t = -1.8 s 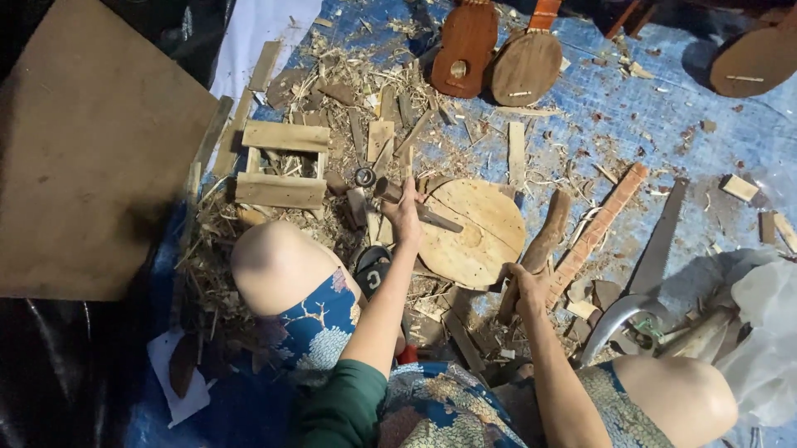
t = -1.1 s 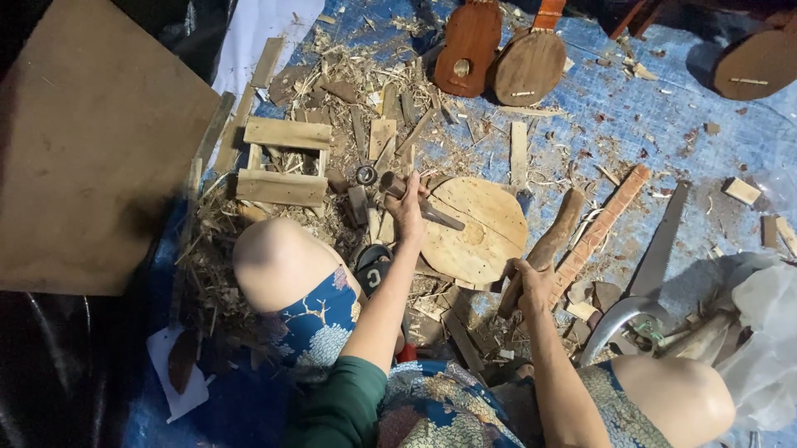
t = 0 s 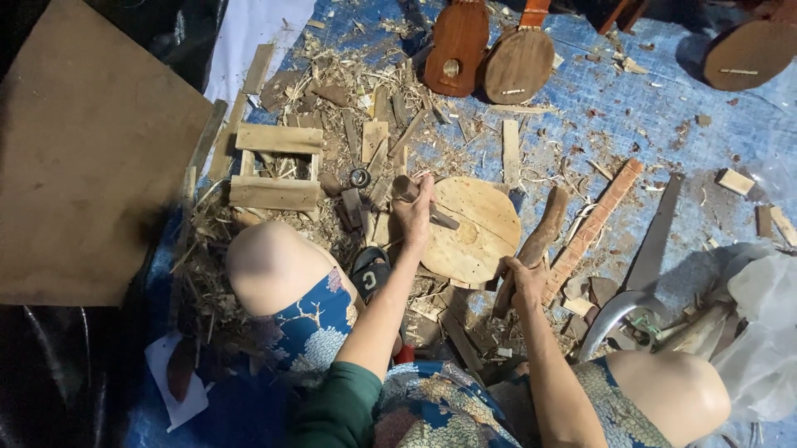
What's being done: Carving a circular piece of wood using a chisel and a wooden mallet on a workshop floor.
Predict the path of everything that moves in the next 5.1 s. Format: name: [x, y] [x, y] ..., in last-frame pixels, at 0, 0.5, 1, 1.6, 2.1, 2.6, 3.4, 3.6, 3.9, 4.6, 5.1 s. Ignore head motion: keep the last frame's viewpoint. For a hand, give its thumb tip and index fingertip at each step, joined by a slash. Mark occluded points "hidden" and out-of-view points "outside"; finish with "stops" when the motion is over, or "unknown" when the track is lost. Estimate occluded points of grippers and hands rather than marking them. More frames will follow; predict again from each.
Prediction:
chisel with wooden handle: [421, 203] [425, 205] [435, 208] [442, 210] [448, 212] [445, 203] [454, 203] [457, 203] [461, 203] [410, 222] [419, 208]
wooden club mallet: [536, 246] [545, 247] [540, 222] [473, 212] [482, 196] [531, 201] [524, 177] [481, 221] [502, 180] [741, 337] [554, 289]
left hand: [433, 170]/[431, 190] [443, 184]/[437, 193] [453, 194]/[446, 198] [457, 202]/[449, 204] [468, 208]/[455, 209] [464, 190]/[455, 193] [476, 199]/[468, 211] [486, 191]/[478, 201] [484, 200]/[479, 196] [391, 199]/[391, 205] [416, 180]/[414, 189]
right hand: [507, 257]/[523, 257] [509, 257]/[526, 257] [518, 268]/[539, 255] [515, 242]/[507, 220] [528, 245]/[531, 212] [507, 250]/[534, 235] [521, 233]/[555, 207] [509, 255]/[526, 236] [513, 248]/[540, 212] [787, 323]/[768, 331] [532, 279]/[538, 279]

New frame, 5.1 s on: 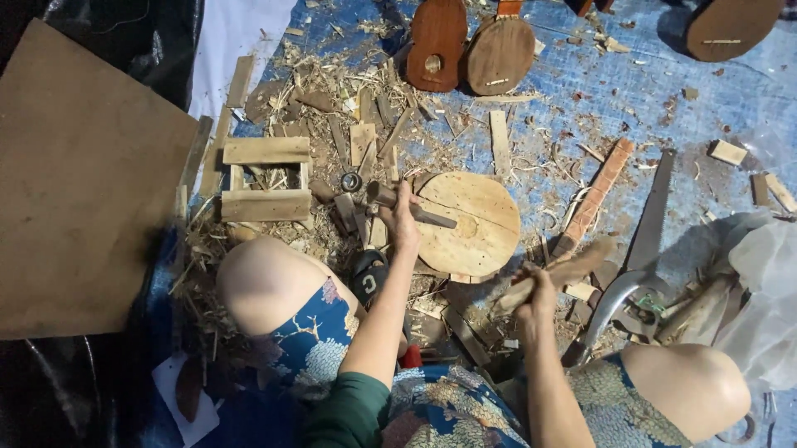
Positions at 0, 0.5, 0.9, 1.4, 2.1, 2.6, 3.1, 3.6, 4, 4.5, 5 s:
chisel with wooden handle: [408, 208] [418, 205] [418, 203] [425, 205] [439, 203] [435, 200] [446, 201] [458, 200] [456, 204] [454, 206] [441, 193]
wooden club mallet: [552, 276] [535, 267] [535, 265] [533, 267] [555, 247] [540, 241] [536, 235] [495, 179] [481, 203] [472, 197] [537, 192]
left hand: [403, 180]/[402, 189] [431, 183]/[425, 191] [435, 186]/[431, 194] [443, 187]/[437, 193] [463, 194]/[458, 200] [461, 191]/[458, 201] [470, 191]/[462, 196] [475, 199]/[462, 188] [472, 201]/[467, 205] [467, 210]/[467, 202] [462, 188]/[456, 189]
right hand: [528, 268]/[535, 268] [509, 265]/[515, 264] [506, 266]/[520, 268] [505, 264]/[519, 271] [511, 259]/[546, 249] [505, 269]/[521, 265] [500, 267]/[523, 262] [505, 240]/[528, 207] [515, 237]/[524, 216] [509, 245]/[517, 218] [512, 238]/[534, 222]

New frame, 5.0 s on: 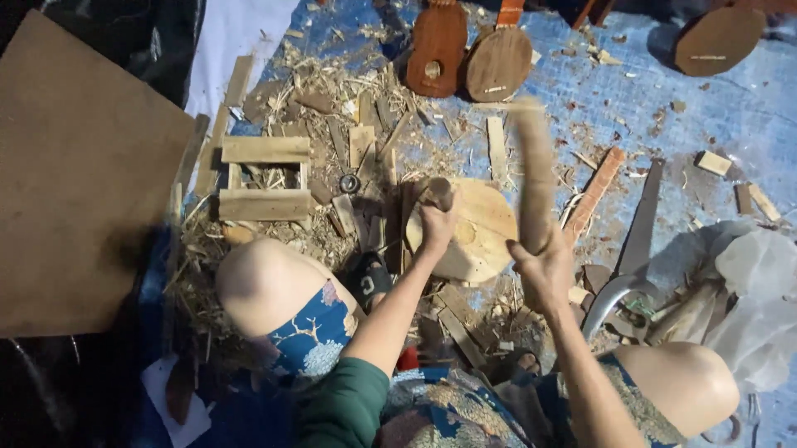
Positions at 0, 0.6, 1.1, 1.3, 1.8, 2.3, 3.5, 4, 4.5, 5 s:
chisel with wooden handle: [440, 197] [402, 212] [407, 204] [411, 203] [417, 201] [424, 200] [436, 201] [435, 202] [436, 207] [439, 198]
wooden club mallet: [536, 197] [555, 261] [548, 260] [548, 260] [544, 259] [539, 258] [513, 292] [504, 287] stops
left hand: [460, 192]/[455, 193] [391, 187]/[390, 198] [407, 174]/[410, 193] [417, 177]/[415, 195] [430, 181]/[426, 193] [447, 184]/[441, 198] [458, 184]/[445, 185] [450, 183]/[440, 184] [452, 186]/[445, 186] [452, 177]/[447, 183]
right hand: [511, 242]/[532, 226] [525, 272]/[536, 276] [518, 270]/[533, 273] [516, 270]/[530, 272] [514, 272]/[529, 272] [510, 271]/[523, 272] [488, 304]/[514, 303] [483, 303]/[501, 306] [490, 300]/[514, 305] [487, 303]/[513, 308]

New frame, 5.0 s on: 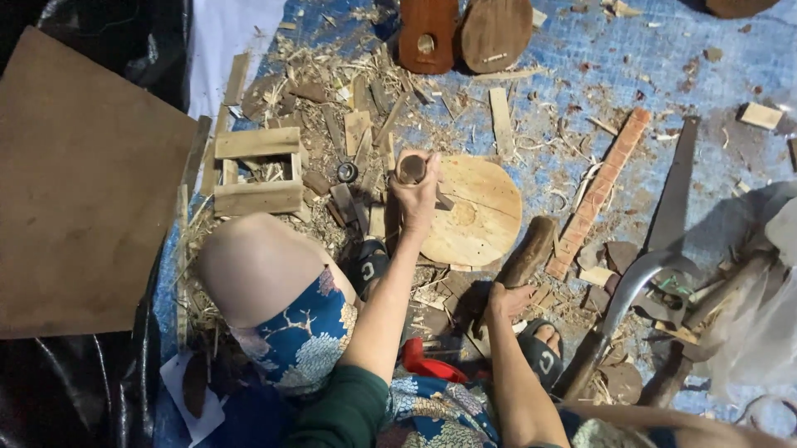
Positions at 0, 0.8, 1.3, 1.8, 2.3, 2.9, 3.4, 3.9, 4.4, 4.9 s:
chisel with wooden handle: [420, 179] [432, 180] [462, 193] [455, 184] [409, 185] [380, 208] [368, 215] [354, 223] stops
wooden club mallet: [517, 268] [544, 219] [475, 186] [478, 162] [565, 177] [532, 258] [526, 263] stops
left hand: [438, 155]/[433, 162] [464, 169]/[454, 176] [476, 195]/[473, 189] [461, 190]/[468, 172] [416, 161]/[407, 162] [342, 208]/[360, 208] [341, 222]/[356, 215] [397, 188]/[389, 189] [419, 199]/[406, 199] [402, 209]/[398, 215]
right hand: [500, 285]/[529, 289] [510, 244]/[540, 226] [497, 234]/[513, 206] [485, 231]/[508, 200] [529, 203]/[553, 197] [517, 280]/[534, 279] [507, 283]/[528, 285] [503, 280]/[528, 282] [526, 225]/[517, 226] [540, 234]/[539, 231]

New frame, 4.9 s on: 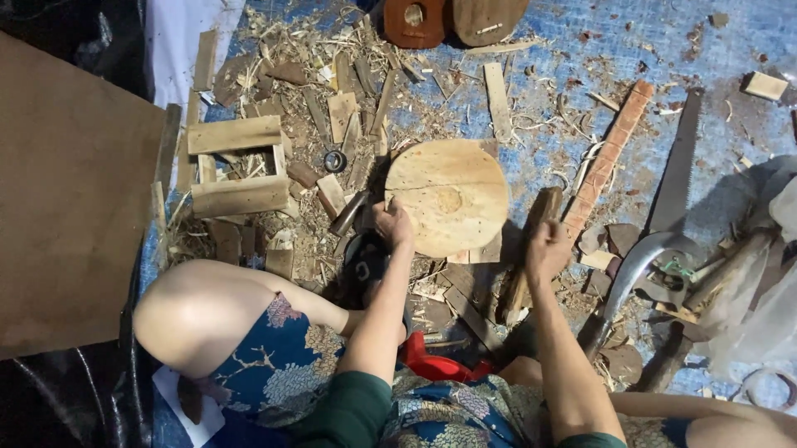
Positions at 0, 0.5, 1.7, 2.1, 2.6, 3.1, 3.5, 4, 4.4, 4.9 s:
curved sickle knife: [620, 280] [622, 286] [483, 223] [486, 219] [526, 202] [507, 216] [508, 215] [622, 232] [581, 238] [610, 262]
left hand: [397, 199]/[394, 205] [397, 193]/[389, 198] [399, 185]/[388, 195] [400, 183]/[392, 195] [396, 183]/[389, 192] [387, 182]/[390, 185] [388, 187]/[386, 190] [402, 194]/[391, 184] [397, 191]/[383, 184] [395, 194]/[383, 187]
right hand: [543, 223]/[542, 220] [596, 297]/[637, 312] [517, 267]/[527, 263] [513, 269]/[524, 264] [533, 252]/[540, 246] [515, 259]/[524, 252] [514, 262]/[521, 250] [612, 271]/[617, 263] [579, 286]/[591, 269] [599, 296]/[622, 290]

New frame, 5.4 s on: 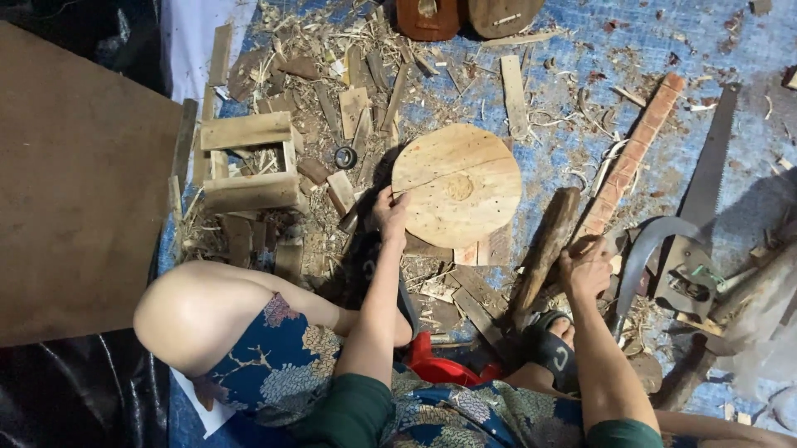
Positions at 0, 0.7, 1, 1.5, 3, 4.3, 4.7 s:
round wooden disc: [457, 185] [455, 186] [451, 183] [449, 167] [434, 179] [429, 187] [429, 187]
long orange-faced wooden strip: [626, 165] [639, 169] [620, 171] [613, 186] [609, 194] stops
short flat wooden slat: [478, 290] [478, 290] [478, 290] [478, 290] [514, 275] [443, 224] [454, 225]
left hand: [409, 192]/[397, 185] [415, 187]/[401, 183] [413, 181]/[399, 180] [411, 164]/[392, 154] [394, 176]/[383, 173] [405, 155]/[416, 170] [426, 147]/[449, 157]
right hand: [565, 252]/[593, 243] [619, 218]/[600, 243] [591, 232]/[607, 247] [586, 248]/[617, 255] [513, 281]/[519, 279] [605, 259]/[621, 252] [669, 348]/[695, 370]

